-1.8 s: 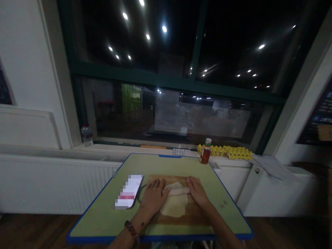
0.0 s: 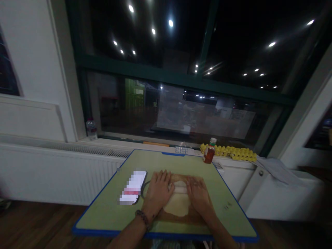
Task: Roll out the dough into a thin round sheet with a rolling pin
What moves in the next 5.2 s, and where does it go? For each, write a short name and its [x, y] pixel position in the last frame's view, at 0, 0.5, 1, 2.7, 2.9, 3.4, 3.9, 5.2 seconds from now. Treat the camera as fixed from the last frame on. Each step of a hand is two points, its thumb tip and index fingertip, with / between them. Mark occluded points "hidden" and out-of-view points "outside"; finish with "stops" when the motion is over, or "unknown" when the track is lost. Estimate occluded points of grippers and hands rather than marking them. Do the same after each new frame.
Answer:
wooden rolling pin: [179, 190] [179, 193] [178, 189] [185, 178] [183, 177] [179, 191] stops
flat round dough sheet: [176, 199] [176, 199] [176, 199] [173, 190] stops
left hand: [173, 185]/[171, 174] [175, 190]/[172, 177] [173, 181]/[171, 172] [167, 178]/[167, 178] [163, 176]/[164, 177] [166, 177]/[166, 173] [164, 182]/[167, 175] [166, 181]/[166, 174]
right hand: [191, 190]/[185, 182] [189, 192]/[185, 183] [187, 185]/[184, 179] [195, 187]/[194, 182] [194, 188]/[193, 182] [186, 196]/[183, 190] [185, 181]/[182, 176] [184, 182]/[182, 176]

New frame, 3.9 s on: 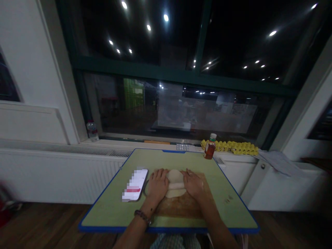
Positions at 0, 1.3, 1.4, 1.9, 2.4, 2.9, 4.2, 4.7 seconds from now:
wooden rolling pin: [178, 185] [178, 186] [178, 187] [178, 185] [179, 189] [179, 190] [178, 195] [178, 190]
left hand: [165, 177]/[168, 171] [167, 176]/[168, 170] [167, 178]/[168, 170] [169, 175]/[168, 166] [171, 182]/[171, 173] [174, 187]/[175, 175] [170, 194]/[174, 183] [171, 182]/[171, 176]
right hand: [186, 176]/[183, 172] [185, 177]/[183, 171] [186, 181]/[183, 173] [184, 176]/[182, 169] [185, 185]/[182, 176] [185, 184]/[181, 175] [186, 192]/[182, 181] [183, 182]/[180, 174]

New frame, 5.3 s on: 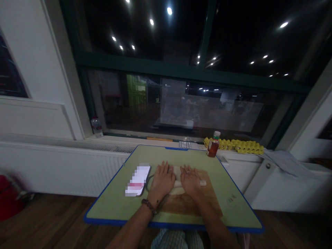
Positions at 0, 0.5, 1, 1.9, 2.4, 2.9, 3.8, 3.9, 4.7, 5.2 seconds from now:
wooden rolling pin: [180, 183] [184, 198] [193, 169] [194, 170] [192, 172] [189, 173] [184, 182] [185, 184] [183, 185] [182, 179]
flat round dough sheet: [176, 181] [176, 181] [176, 181] [179, 185] [179, 196] [180, 197] [179, 193] stops
left hand: [173, 175]/[172, 168] [177, 201]/[179, 183] [164, 178]/[162, 172] [169, 180]/[168, 185] [177, 200]/[177, 208] [190, 224]/[187, 189] [183, 194]/[185, 185] [178, 182]/[178, 178] [172, 179]/[174, 171] [172, 170]/[172, 164]
right hand: [184, 175]/[182, 169] [183, 205]/[181, 190] [199, 178]/[200, 175] [199, 179]/[199, 174] [198, 180]/[199, 176] [195, 181]/[196, 176] [191, 186]/[189, 180] [190, 188]/[187, 181] [193, 182]/[189, 174] [190, 174]/[185, 167]

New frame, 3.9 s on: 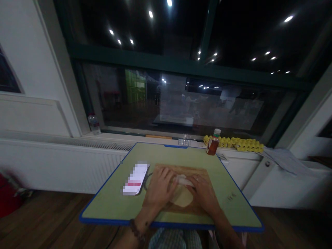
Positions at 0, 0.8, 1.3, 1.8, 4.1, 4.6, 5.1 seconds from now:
wooden rolling pin: [184, 182] [182, 183] [181, 177] stops
left hand: [176, 180]/[177, 176] [171, 177]/[173, 169] [171, 168]/[171, 161] [171, 164]/[169, 157] [172, 163]/[170, 156] [174, 171]/[174, 162] [174, 168]/[173, 160]
right hand: [189, 186]/[186, 179] [192, 180]/[188, 172] [190, 172]/[184, 165] [188, 167]/[185, 162] unknown

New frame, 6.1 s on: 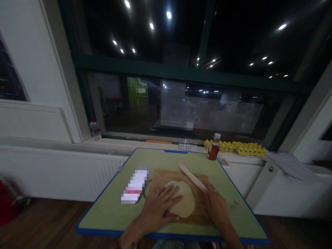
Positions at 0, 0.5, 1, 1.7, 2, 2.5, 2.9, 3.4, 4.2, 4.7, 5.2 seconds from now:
wooden rolling pin: [193, 178] [194, 178] [189, 180] [182, 194] [181, 198] [181, 196] [180, 205] [180, 203] [180, 198] [185, 194] [200, 174]
flat round dough sheet: [178, 199] [178, 191] stops
left hand: [178, 222]/[183, 197] [185, 205]/[184, 189] [177, 194]/[175, 175] [171, 184]/[174, 176] [171, 190]/[174, 178] [170, 188]/[171, 179] [168, 200]/[171, 189] [168, 197]/[172, 186] [169, 191]/[173, 183] [160, 199]/[161, 182] [180, 210]/[178, 187]
right hand: [205, 190]/[203, 189] [204, 190]/[204, 189] [201, 191]/[199, 189] [191, 185]/[189, 181] [186, 184]/[186, 176] [188, 186]/[185, 177] [188, 196]/[183, 184] [186, 192]/[182, 182] [184, 187]/[184, 175] [193, 197]/[189, 190] [208, 183]/[207, 181]

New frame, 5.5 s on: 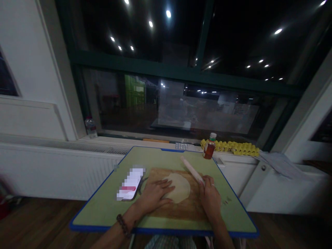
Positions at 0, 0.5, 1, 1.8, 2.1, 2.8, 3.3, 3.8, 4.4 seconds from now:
wooden rolling pin: [195, 173] [193, 173] [185, 178] [179, 188] [179, 190] [179, 198] [179, 195] [181, 189] [179, 191]
left hand: [172, 202]/[176, 189] [167, 197]/[174, 188] [165, 192]/[170, 181] [163, 184]/[166, 180] [167, 179]/[168, 173] [165, 190]/[169, 181] [168, 182]/[171, 173] [172, 172]/[173, 165] [172, 173]/[172, 164]
right hand: [202, 182]/[201, 180] [201, 182]/[200, 180] [195, 185]/[194, 183] [187, 191]/[185, 188] [186, 185]/[183, 183] [189, 191]/[185, 181] [188, 191]/[185, 181] [187, 182]/[185, 175] [184, 185]/[183, 179]

